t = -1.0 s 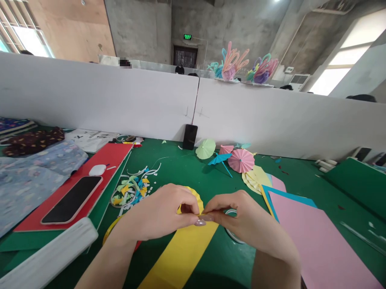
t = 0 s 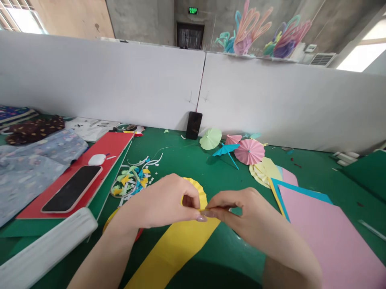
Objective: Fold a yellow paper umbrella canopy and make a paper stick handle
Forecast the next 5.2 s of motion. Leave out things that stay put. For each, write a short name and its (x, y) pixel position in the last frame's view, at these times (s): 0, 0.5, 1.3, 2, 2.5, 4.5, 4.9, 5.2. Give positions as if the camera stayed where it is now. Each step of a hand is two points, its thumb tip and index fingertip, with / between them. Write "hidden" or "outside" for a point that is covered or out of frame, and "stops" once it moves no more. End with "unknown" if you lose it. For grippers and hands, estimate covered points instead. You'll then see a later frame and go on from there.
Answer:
yellow paper strip: (172, 249) (166, 251) outside outside outside outside outside outside
left hand: (207, 218)/(193, 220) (204, 212)/(189, 217) (210, 234)/(199, 236) (221, 266)/(205, 249) (224, 283)/(210, 265) outside outside/(196, 286) outside
right hand: (210, 209)/(207, 222) (209, 208)/(206, 221) (214, 222)/(218, 241) (224, 261)/(229, 268) (226, 271)/outside unknown

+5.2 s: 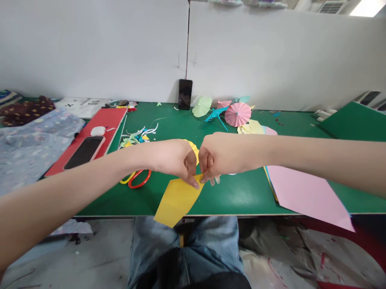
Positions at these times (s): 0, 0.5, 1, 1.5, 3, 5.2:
yellow paper strip: (179, 200) (182, 202) (174, 199) (178, 201) (182, 197) (189, 196)
left hand: (201, 187)/(185, 181) (201, 188)/(188, 188) (199, 188)/(186, 179) (201, 194)/(186, 183) (201, 186)/(184, 176) (206, 188)/(188, 172)
right hand: (205, 180)/(211, 184) (210, 179)/(213, 185) (207, 181)/(215, 190) (208, 179)/(213, 183) (223, 163)/(223, 172) (228, 166)/(222, 174)

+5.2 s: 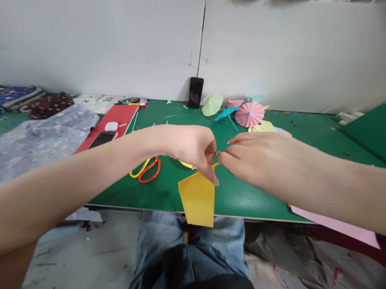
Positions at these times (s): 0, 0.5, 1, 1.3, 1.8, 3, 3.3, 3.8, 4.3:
yellow paper strip: (199, 193) (196, 197) (202, 189) (206, 180) (213, 162) (204, 159) stops
left hand: (218, 185)/(200, 168) (218, 190)/(202, 176) (225, 183)/(207, 172) (223, 167)/(199, 158) (213, 142)/(198, 142) (203, 128)/(195, 135) (199, 127)/(194, 133) (199, 125)/(197, 133) (201, 125)/(200, 130)
right hand: (241, 165)/(233, 173) (227, 167)/(232, 178) (237, 156)/(250, 178) (251, 136)/(250, 118) (190, 151)/(191, 158) (186, 148)/(186, 156) (183, 146)/(184, 155) (186, 146)/(186, 154) (188, 145)/(186, 152)

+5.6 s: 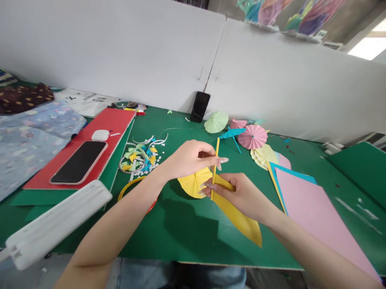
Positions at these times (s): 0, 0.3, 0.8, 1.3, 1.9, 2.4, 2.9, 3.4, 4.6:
yellow paper strip: (229, 210) (228, 210) (230, 210) (222, 209) (222, 208) (219, 186) (223, 179) (242, 174) (250, 205)
red and yellow handled scissors: (136, 182) (136, 182) (136, 182) (136, 182) (136, 182) (136, 182) (153, 184) (162, 178) (214, 137)
left hand: (227, 161)/(213, 168) (229, 158)/(206, 164) (225, 165)/(213, 170) (226, 162)/(202, 164) (226, 163)/(218, 170) (163, 171)/(160, 172) (148, 196)/(144, 187) (157, 193)/(153, 189) (212, 141)/(201, 126)
right hand: (208, 184)/(206, 191) (205, 183)/(208, 195) (207, 185)/(208, 196) (203, 188)/(206, 201) (203, 187)/(206, 196) (212, 158)/(206, 160) (226, 150)/(220, 151) (243, 147)/(239, 148) (238, 195)/(216, 199)

